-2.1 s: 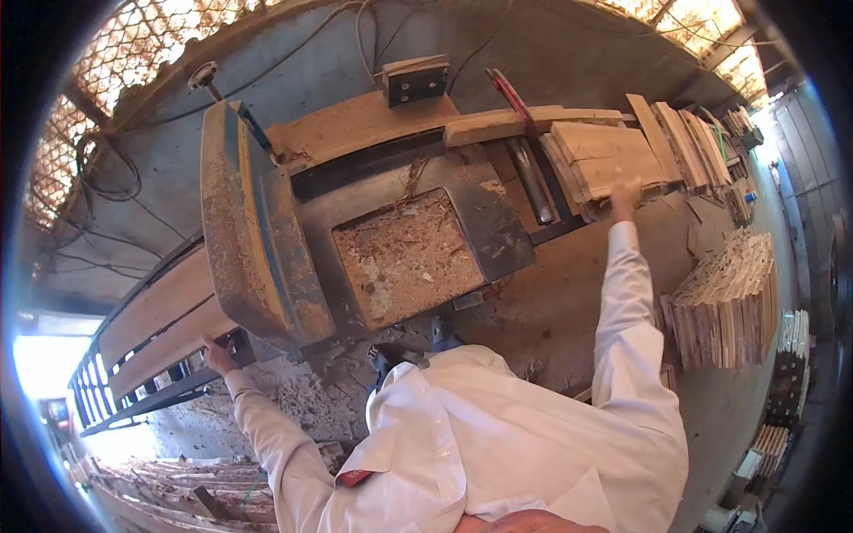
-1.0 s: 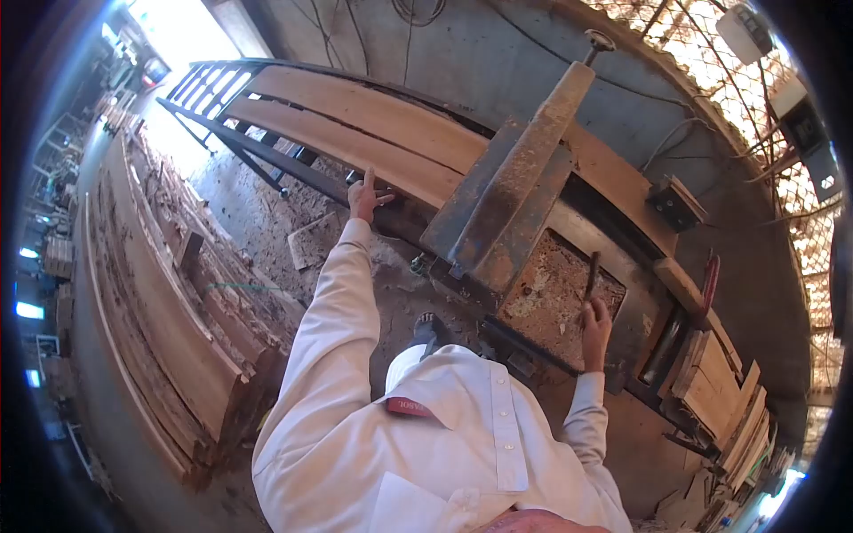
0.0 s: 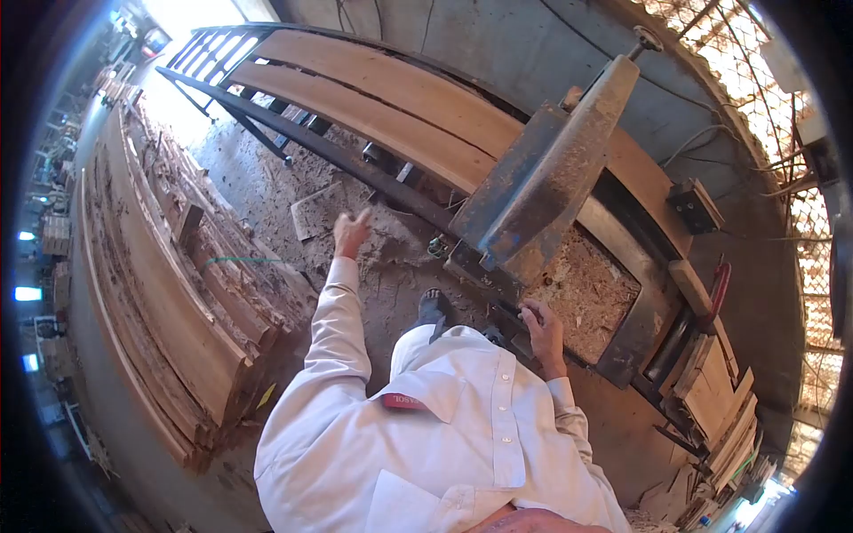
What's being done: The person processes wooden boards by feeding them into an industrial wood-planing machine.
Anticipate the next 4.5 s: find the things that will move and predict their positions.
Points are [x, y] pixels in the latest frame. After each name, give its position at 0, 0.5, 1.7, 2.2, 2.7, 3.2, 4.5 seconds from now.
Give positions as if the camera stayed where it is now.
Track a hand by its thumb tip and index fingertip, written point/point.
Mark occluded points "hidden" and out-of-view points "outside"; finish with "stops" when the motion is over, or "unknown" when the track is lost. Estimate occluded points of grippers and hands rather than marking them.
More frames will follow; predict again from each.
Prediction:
long split wooden board: [389, 104] [400, 103] [475, 162] [569, 231] [600, 240] [583, 232] [572, 222]
left hand: [362, 209]/[364, 211] [406, 142]/[403, 147] [434, 256]/[436, 246] [428, 220]/[429, 221] [429, 209]/[434, 189] [443, 183]/[442, 168] [439, 182]/[440, 180]
right hand: [526, 311]/[525, 303] [573, 332]/[571, 325] [615, 295]/[603, 290] [652, 322]/[641, 320] [667, 330]/[673, 329] [644, 324]/[659, 322] [658, 310]/[660, 320]

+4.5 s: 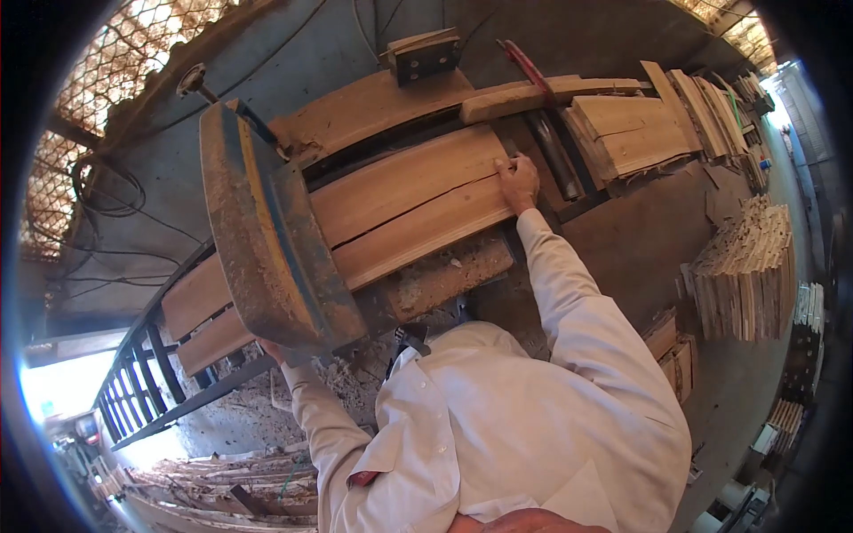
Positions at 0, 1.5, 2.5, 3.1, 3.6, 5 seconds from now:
long split wooden board: [344, 236] [316, 256] [313, 257] [313, 257] [325, 245] [212, 309]
left hand: [276, 322]/[276, 317] [236, 346]/[222, 346] [225, 344]/[210, 355] [224, 344]/[209, 357] [224, 344]/[211, 356] [232, 341]/[213, 347]
right hand: [497, 162]/[512, 162] [489, 157]/[514, 154] [489, 155]/[521, 151] [488, 155]/[518, 152] [494, 158]/[508, 153] [461, 267]/[451, 262]

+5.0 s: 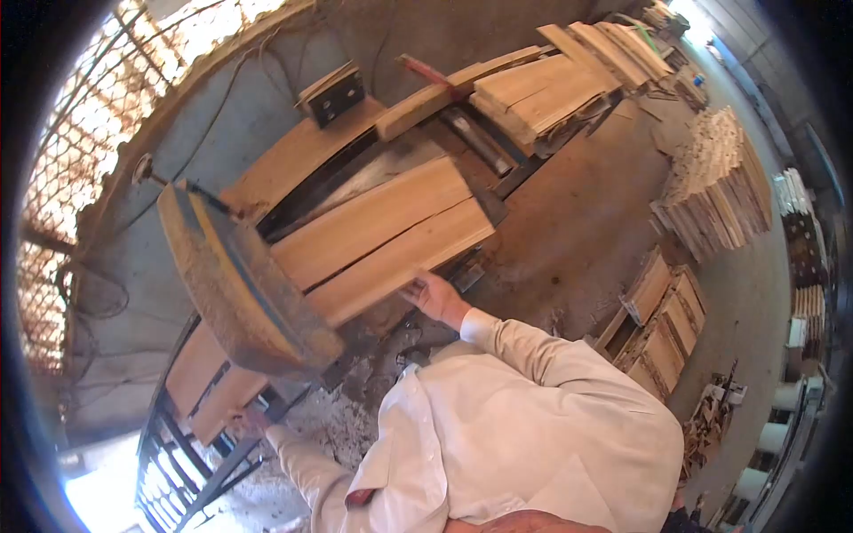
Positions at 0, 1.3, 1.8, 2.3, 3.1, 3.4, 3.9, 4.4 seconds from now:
long split wooden board: [213, 380] [221, 401] stops
short cut board pieces: [386, 240] [459, 217] [456, 215] [453, 227] [638, 217] [686, 206] [717, 214] [688, 181]
left hand: [238, 403]/[222, 412] [413, 200]/[392, 202] [429, 224]/[403, 204] [435, 246]/[404, 236] [626, 250]/[607, 224] [679, 223]/[664, 199] [628, 192]/[617, 192] [586, 200]/[577, 201]
right hand: [416, 267]/[407, 266] [486, 246]/[477, 243] [471, 243]/[461, 250] [477, 245]/[465, 249] [635, 258]/[624, 236] [682, 234]/[679, 224] [717, 223]/[721, 228] [690, 191]/[693, 194]

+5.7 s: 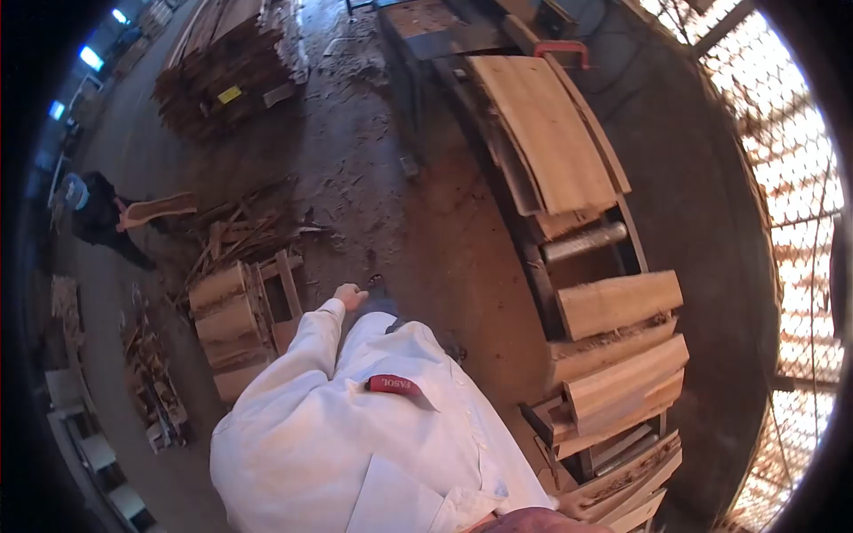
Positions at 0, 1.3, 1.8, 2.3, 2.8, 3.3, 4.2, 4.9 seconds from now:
left hand: [368, 295]/[359, 298] [270, 213]/[266, 226] [255, 125]/[262, 132] [274, 76]/[273, 84] [305, 33]/[303, 38] outside outside outside
right hand: [599, 487]/[604, 498] [359, 132]/[366, 134] [363, 70]/[362, 77] [354, 60]/[359, 71] [382, 52]/[383, 63] [381, 60]/[380, 69] outside/[407, 2] outside/[443, 4]

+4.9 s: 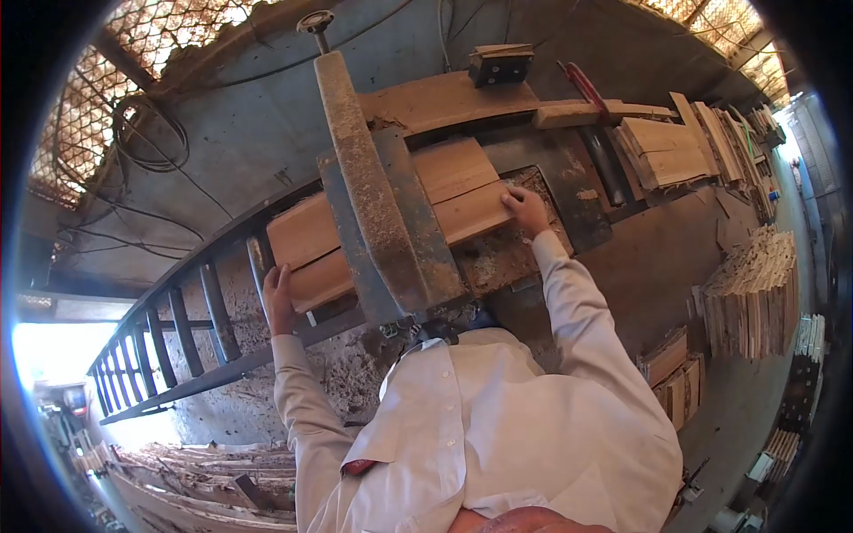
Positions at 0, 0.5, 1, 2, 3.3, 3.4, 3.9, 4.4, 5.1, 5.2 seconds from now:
long split wooden board: [380, 227] [382, 224] [413, 213] [463, 199] [484, 191] stops
left hand: [285, 269]/[279, 266] [274, 270]/[277, 267] [288, 264]/[299, 262] [381, 421]/[377, 412] [527, 230]/[516, 181] [528, 229]/[516, 179] [529, 230]/[515, 178] [529, 228]/[519, 176] [539, 233]/[526, 190] [555, 254]/[541, 219]
right hand: [503, 197]/[506, 192] [496, 175]/[492, 178] [518, 170]/[516, 177] [574, 165]/[570, 174] [576, 171]/[579, 172] [576, 168]/[578, 172] [575, 166]/[578, 172] [573, 167]/[580, 162] [538, 180]/[536, 163] [538, 179]/[536, 163]

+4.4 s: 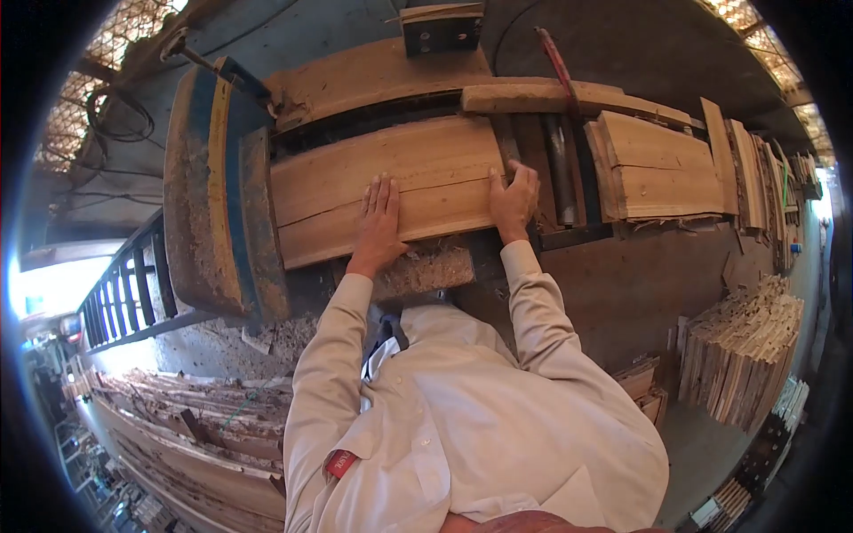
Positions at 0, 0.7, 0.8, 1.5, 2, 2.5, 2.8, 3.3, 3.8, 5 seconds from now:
long split wooden board: [369, 192] [361, 200] [368, 198] [366, 200] [373, 198] [374, 192] [375, 192] [378, 191] [386, 188] [356, 214]
left hand: [408, 244]/[397, 181] [414, 254]/[395, 203] [423, 285]/[403, 244] [375, 414]/[374, 416] [380, 390]/[380, 391] [383, 401]/[383, 403] [380, 401]/[379, 403] [375, 386]/[377, 388] [379, 348]/[372, 341] [383, 276]/[351, 247]
right hand: [489, 172]/[508, 165] [425, 187]/[430, 164] stops

